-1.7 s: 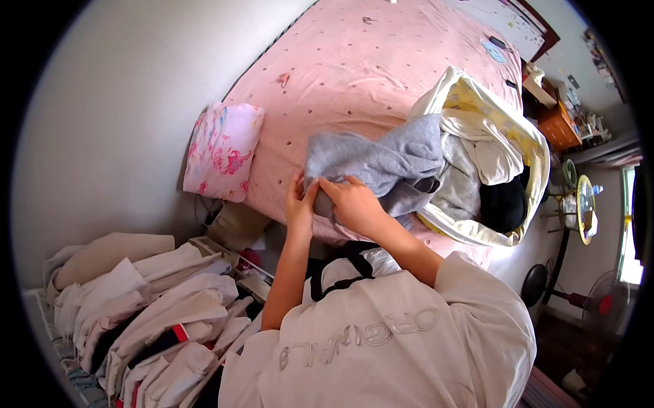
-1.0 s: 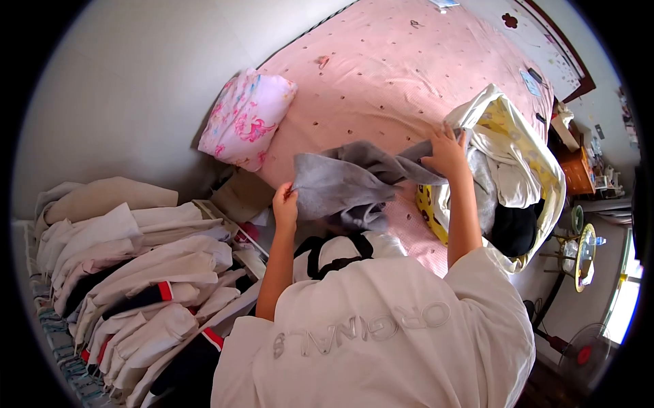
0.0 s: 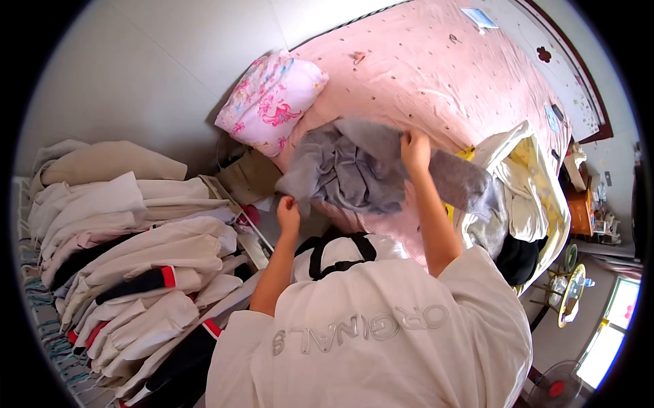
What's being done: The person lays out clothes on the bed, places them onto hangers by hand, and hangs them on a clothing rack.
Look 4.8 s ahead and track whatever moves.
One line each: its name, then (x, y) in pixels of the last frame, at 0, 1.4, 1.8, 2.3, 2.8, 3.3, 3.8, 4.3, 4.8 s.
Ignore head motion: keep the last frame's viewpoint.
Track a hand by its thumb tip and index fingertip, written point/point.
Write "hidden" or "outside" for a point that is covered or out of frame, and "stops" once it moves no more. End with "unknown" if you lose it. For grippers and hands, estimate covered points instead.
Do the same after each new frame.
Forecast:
gray long-sleeved sweater: (358, 168) (350, 161) (354, 161) (355, 169) (349, 161) (337, 125) (339, 127) (341, 126) (340, 132)
left hand: (295, 204)/(293, 199) (286, 192)/(289, 195) (292, 175)/(301, 179) (300, 189)/(301, 191) (282, 169)/(280, 168) (264, 133)/(242, 129) (360, 208)/(361, 209) (338, 170)/(343, 173) (338, 184)/(341, 184)
right hand: (405, 135)/(407, 133) (374, 189)/(381, 175) (379, 155)/(388, 143) (362, 120)/(370, 105) (377, 90)/(376, 86) (361, 74)/(376, 60) (384, 174)/(389, 175) (382, 186)/(386, 186) (379, 181)/(384, 181)

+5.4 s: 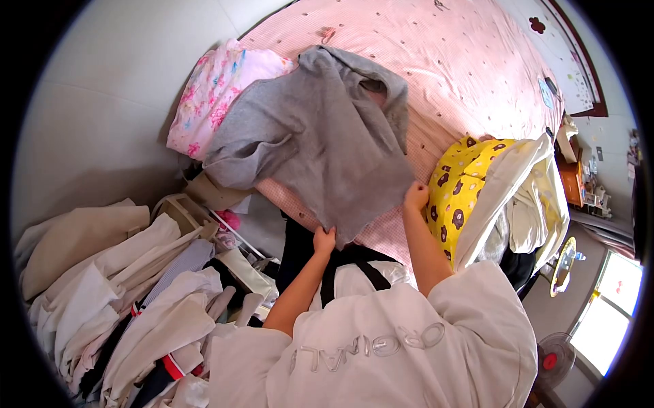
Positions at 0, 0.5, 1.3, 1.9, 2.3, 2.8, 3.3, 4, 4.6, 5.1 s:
gray long-sleeved sweater: (327, 138) (327, 134) (326, 128) (322, 127) (322, 127) (322, 125) (322, 126) (326, 127) (336, 132) (324, 132)
left hand: (333, 228)/(325, 225) (323, 211)/(314, 190) (331, 219)/(322, 200) (324, 184)/(308, 162) (341, 159)/(326, 132) (346, 163)/(328, 135) (345, 164)/(328, 134) (335, 226)/(321, 196) (330, 230)/(330, 232) (290, 197)/(281, 180)
right hand: (416, 182)/(418, 184) (397, 145)/(404, 148) (403, 155)/(409, 158) (399, 155)/(413, 152) (419, 107)/(429, 104) (438, 87)/(459, 83) (382, 128)/(389, 132) (408, 188)/(404, 186) (430, 181)/(436, 180) (373, 201)/(387, 197)

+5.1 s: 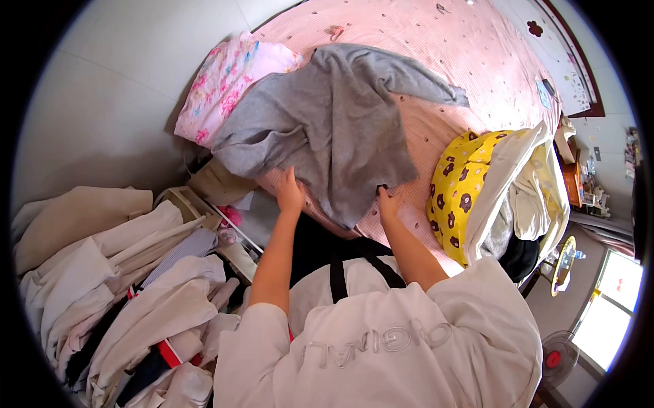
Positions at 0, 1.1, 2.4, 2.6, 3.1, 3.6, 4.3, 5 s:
gray long-sleeved sweater: (332, 124) (329, 126) (326, 118) (323, 118) (317, 134) stops
left hand: (299, 183)/(290, 166) (232, 205)/(234, 206) (233, 132)/(219, 123) (228, 142)/(221, 135) (270, 201)/(261, 186) (288, 261)/(281, 251) (295, 337)/(283, 334) (322, 385)/(312, 386)
right hand: (381, 189)/(394, 187) (380, 209)/(382, 207) (381, 227)/(393, 228) (384, 227)/(398, 231) (336, 224)/(345, 201) (332, 237)/(331, 216) (299, 321)/(282, 313) outside

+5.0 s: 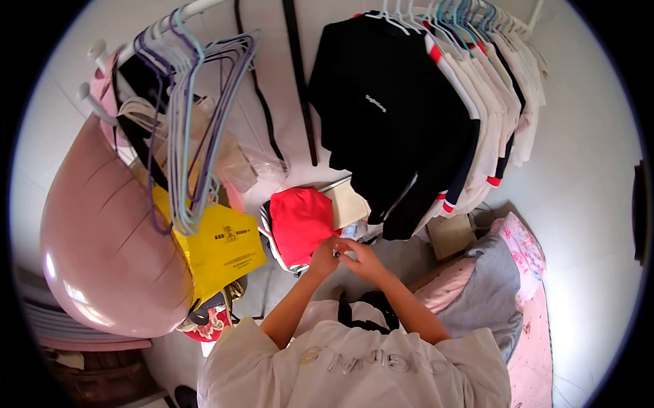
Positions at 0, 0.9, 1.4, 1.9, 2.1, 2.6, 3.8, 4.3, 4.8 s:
gray long-sleeved sweater: (490, 296) (490, 296) (490, 296) (490, 296) (490, 296) (490, 296) (490, 296) (493, 316) (481, 330)
light blue plastic hanger: (202, 117) (239, 90) (286, 73) (383, 180) (381, 217) (418, 263) (488, 325) (509, 326) (505, 322)
left hand: (340, 254)/(343, 244) (248, 204)/(218, 171) (303, 226)/(277, 192) (342, 191)/(340, 173) (378, 213)/(378, 202) (414, 269)/(413, 269) (486, 281)/(487, 282) (513, 272)/(519, 268) (490, 277)/(490, 276)
right hand: (342, 257)/(337, 242) (216, 153)/(220, 133) (285, 139)/(275, 115) (433, 270)/(419, 254) (433, 293)/(424, 279) (460, 303)/(457, 301) (498, 353)/(494, 360) (512, 352)/(508, 359) (513, 351)/(513, 357)

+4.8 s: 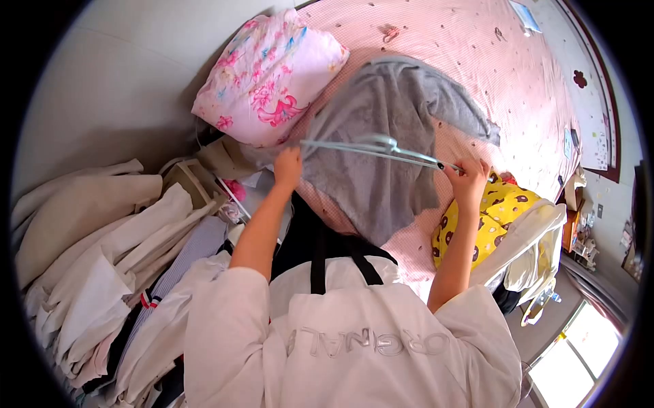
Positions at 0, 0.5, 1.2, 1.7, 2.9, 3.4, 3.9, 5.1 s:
gray long-sleeved sweater: (383, 143) (380, 178) (383, 178) (382, 175) (384, 168) (387, 168) (393, 167) (375, 169)
light blue plastic hanger: (383, 151) (380, 154) (365, 136) (380, 122) (403, 114) (391, 104) (366, 125) (341, 129)
left hand: (299, 155)/(297, 154) (316, 183)/(307, 173) (320, 169)/(319, 166) (312, 157)/(313, 157) (314, 152)/(304, 136) (322, 161)/(317, 141) (327, 165)/(322, 145) (323, 163)/(319, 138)
right hand: (446, 167)/(458, 171) (442, 156)/(456, 161) (418, 108)/(426, 112) (432, 102)/(439, 104) (452, 94)/(458, 93) (443, 56)/(450, 54) (408, 63)/(415, 61) (369, 65)/(377, 66)

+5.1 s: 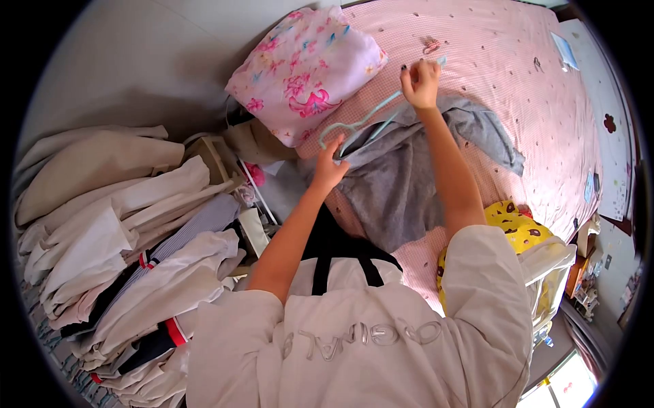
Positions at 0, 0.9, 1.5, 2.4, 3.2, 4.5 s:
gray long-sleeved sweater: (393, 173) (379, 193) (351, 239) (329, 260) (330, 312) (309, 304)
light blue plastic hanger: (368, 130) (368, 150) (314, 192) (276, 237) (300, 283) (284, 276)
left hand: (345, 161)/(344, 135) (328, 162)/(329, 145) (284, 230)/(274, 222) (255, 279)/(245, 274) (286, 293)/(271, 289) (272, 297)/(258, 288)
right hand: (404, 71)/(412, 74) (419, 136)/(424, 134) (402, 164)/(417, 146) (385, 185)/(384, 175) (390, 257)/(390, 245) (376, 262)/(369, 243)

